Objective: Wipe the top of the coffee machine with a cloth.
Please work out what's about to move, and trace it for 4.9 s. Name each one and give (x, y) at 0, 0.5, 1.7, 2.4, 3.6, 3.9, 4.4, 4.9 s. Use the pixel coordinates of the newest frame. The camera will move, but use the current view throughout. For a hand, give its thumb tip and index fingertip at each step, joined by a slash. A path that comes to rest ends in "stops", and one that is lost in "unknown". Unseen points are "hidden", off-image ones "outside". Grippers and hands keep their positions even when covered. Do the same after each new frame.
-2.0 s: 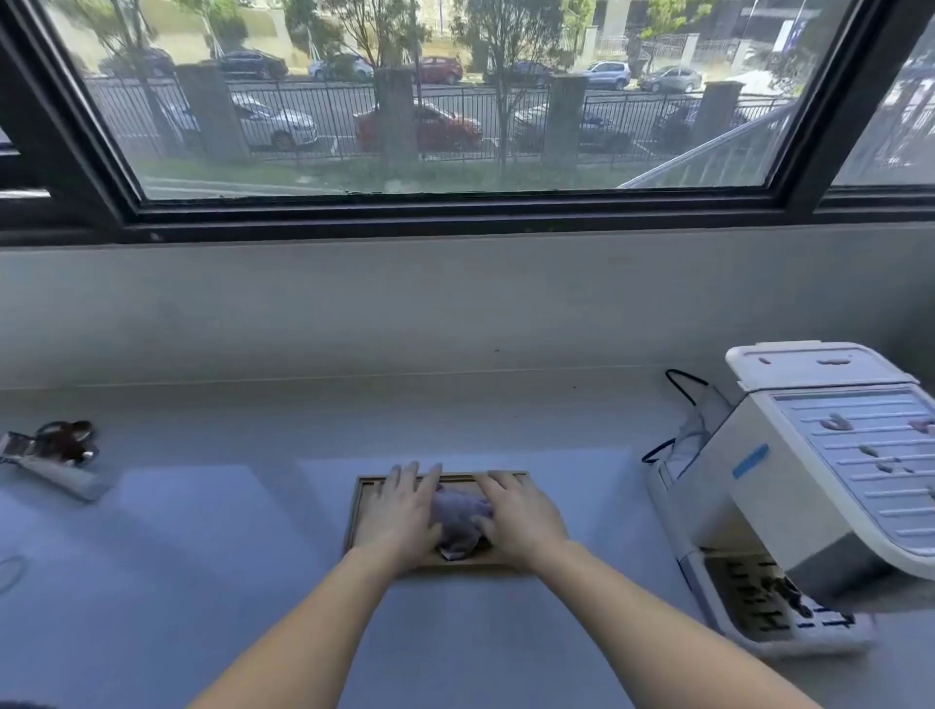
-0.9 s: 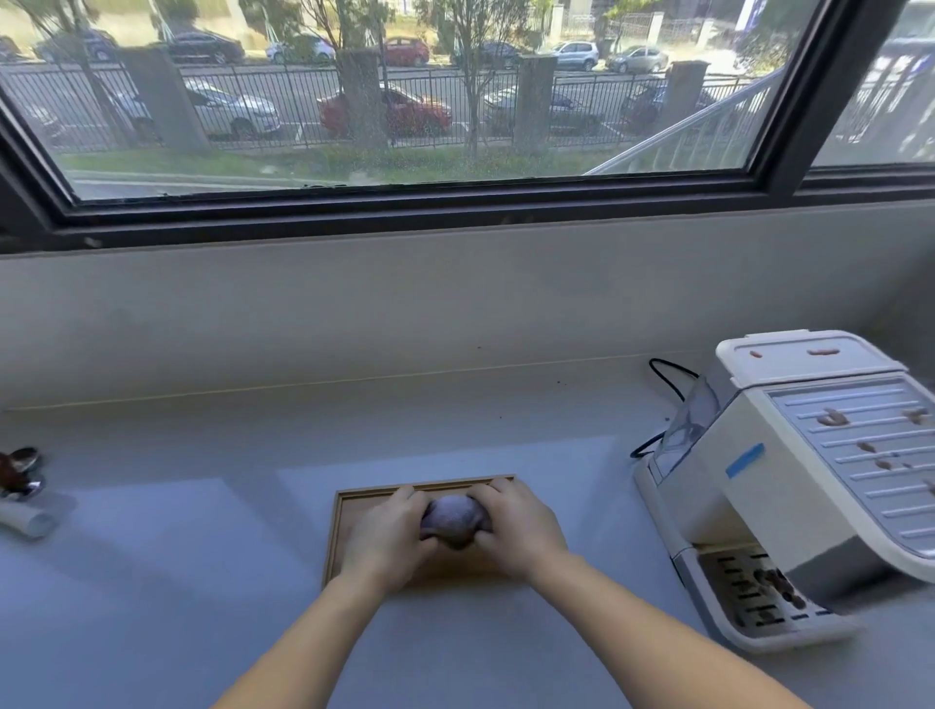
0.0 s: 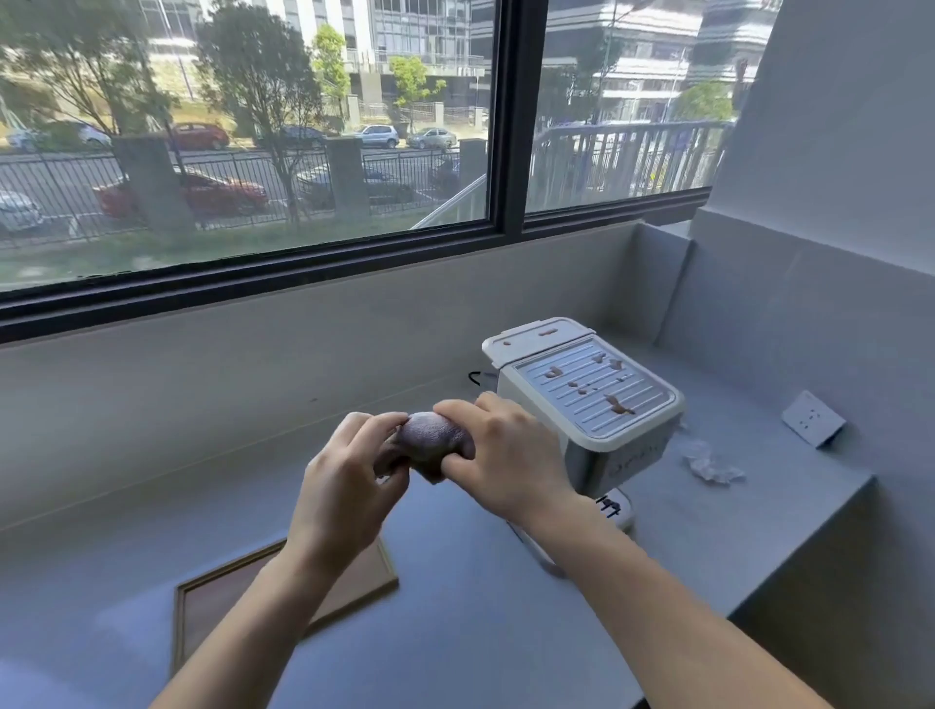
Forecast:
gray-purple cleaning cloth: (425, 441) (629, 377) (670, 382) (666, 376) (660, 374) (664, 395) (645, 361) (628, 355)
left hand: (393, 471)/(404, 421) (576, 405)/(588, 360) (615, 432)/(592, 419) (605, 419)/(595, 424) (605, 420)/(597, 423) stops
right hand: (450, 456)/(439, 408) (645, 391)/(621, 349) (656, 388)/(646, 368) (655, 390)/(669, 393) (660, 383)/(643, 391) (660, 404)/(656, 414) (636, 382)/(619, 375) (622, 366)/(604, 372)

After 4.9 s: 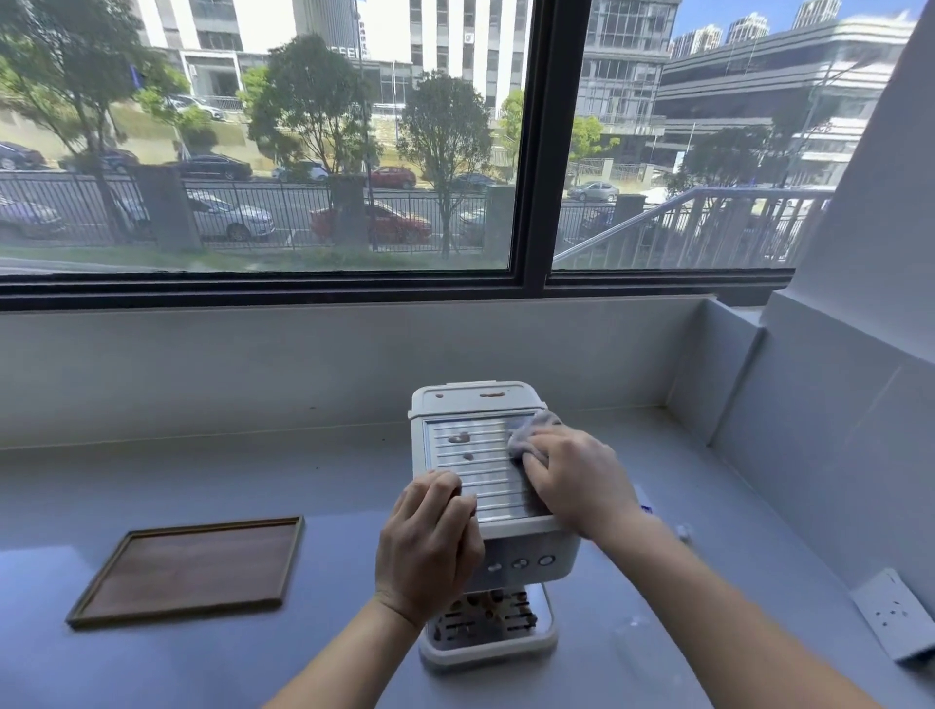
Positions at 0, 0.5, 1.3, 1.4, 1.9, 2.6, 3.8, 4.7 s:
gray-purple cleaning cloth: (532, 437) (526, 424) (498, 433) (497, 446) (513, 428) (488, 424) (481, 464) (447, 424)
left hand: (461, 505)/(465, 507) (460, 504)/(462, 507) (463, 501)/(460, 506) (462, 503)/(459, 511) (459, 500)/(458, 510) (459, 502)/(458, 510) (498, 508)/(467, 437) (473, 457)/(470, 436)
right hand: (530, 448)/(517, 450) (512, 432)/(512, 440) (474, 456)/(467, 449) (478, 481)/(466, 469) (494, 444)/(483, 441) (477, 443)/(461, 436) (484, 420)/(465, 403) (535, 444)/(529, 410)

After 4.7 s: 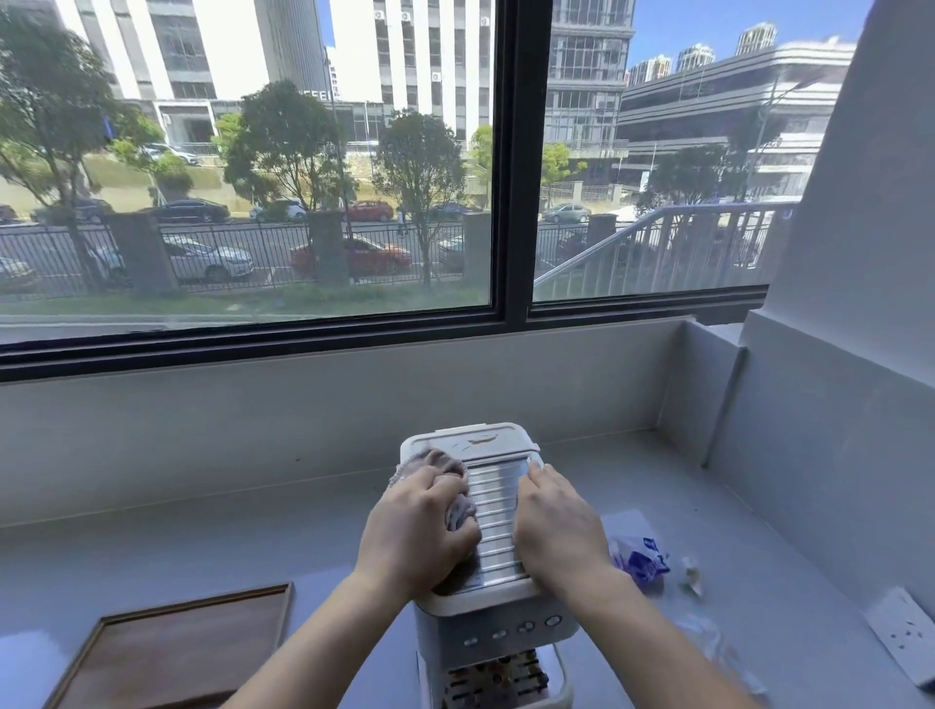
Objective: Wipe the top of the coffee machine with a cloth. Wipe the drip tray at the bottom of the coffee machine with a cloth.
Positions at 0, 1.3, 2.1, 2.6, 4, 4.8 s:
gray-purple cleaning cloth: (440, 482) (451, 455) (460, 453) (463, 519) (583, 570) outside
left hand: (469, 518)/(465, 493) (456, 460)/(472, 434) (476, 466)/(476, 446) (495, 570)/(491, 510) (476, 521)/(459, 498) (407, 693)/(368, 644)
right hand: (532, 495)/(523, 458) (513, 495)/(514, 478) (540, 495)/(538, 448) (535, 483)/(522, 454) (584, 579)/(577, 543) outside/(613, 698)

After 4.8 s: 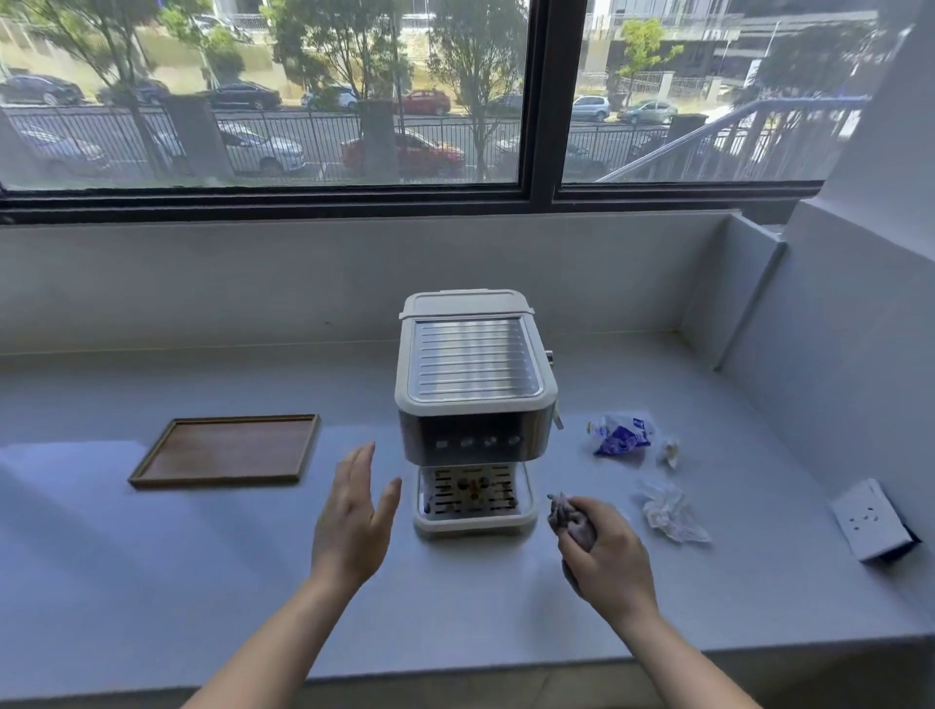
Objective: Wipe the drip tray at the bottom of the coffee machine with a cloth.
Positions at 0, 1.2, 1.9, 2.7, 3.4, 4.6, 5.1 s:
gray-purple cleaning cloth: (571, 525) (528, 518) (520, 508) (509, 482) (502, 486) (486, 481) (453, 488)
left hand: (392, 475)/(367, 442) (447, 531)/(409, 488) stops
right hand: (563, 533)/(563, 509) (514, 519)/(517, 492) (517, 514)/(515, 504) (514, 486)/(506, 490) (488, 456)/(484, 468) (487, 496)/(475, 479) (449, 492)/(444, 486)

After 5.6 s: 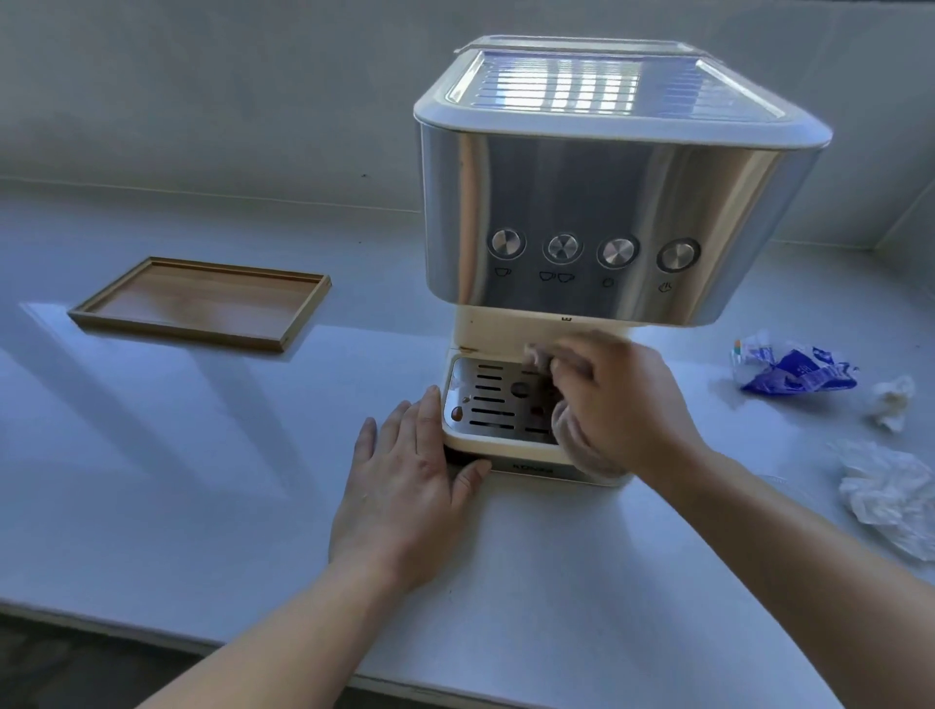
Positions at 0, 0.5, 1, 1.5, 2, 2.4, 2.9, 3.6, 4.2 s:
gray-purple cleaning cloth: (567, 406) (530, 396) (518, 356) (519, 373) (453, 349) (554, 386) (551, 387) (576, 407) (500, 383)
right hand: (565, 360)/(536, 358) (531, 405)/(519, 366) (522, 364)/(513, 350) (525, 363)/(520, 369) (464, 366)/(449, 341) (562, 385)/(539, 367) (541, 375)/(524, 363) (587, 407)/(576, 393) (491, 363)/(483, 356)

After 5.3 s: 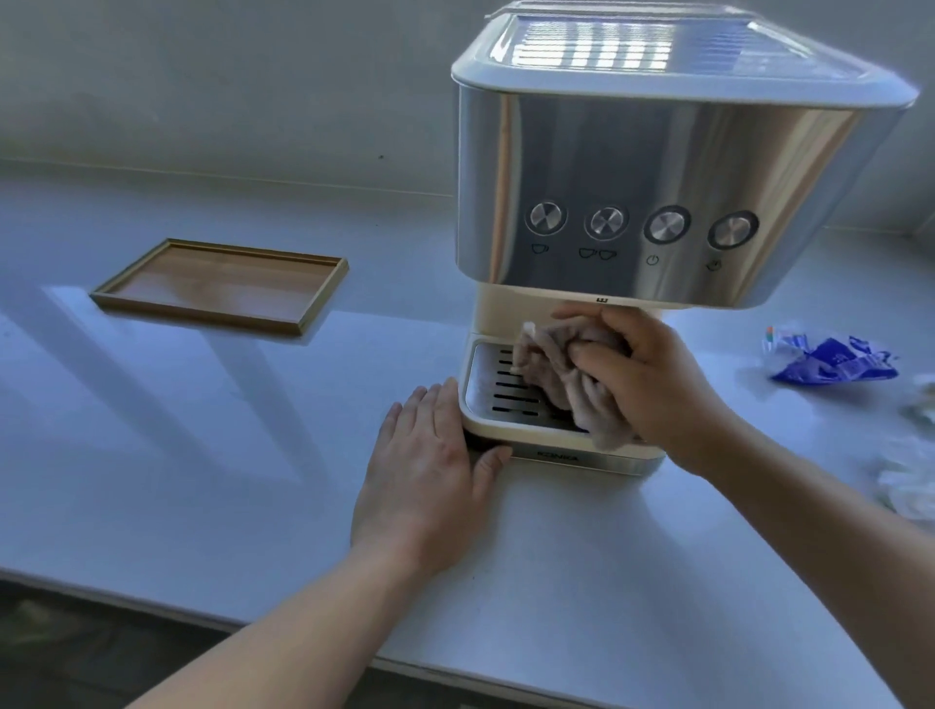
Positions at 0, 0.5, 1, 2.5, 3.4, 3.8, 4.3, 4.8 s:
gray-purple cleaning cloth: (573, 373) (458, 371) (628, 385) (618, 481) (680, 412) (685, 380) (637, 492) (556, 549)
left hand: (498, 435)/(449, 371) (489, 444)/(456, 411) (495, 438)/(449, 376) (492, 439)/(449, 381) (479, 435)/(459, 402) (481, 434)/(461, 404) (483, 432)/(450, 391) (514, 475)/(470, 388)
right hand: (582, 356)/(549, 331) (452, 379)/(461, 387) (625, 408)/(607, 397) (604, 523)/(596, 512) (688, 424)/(679, 426) (679, 388)/(667, 401) (626, 532)/(614, 515) (604, 559)/(613, 492)

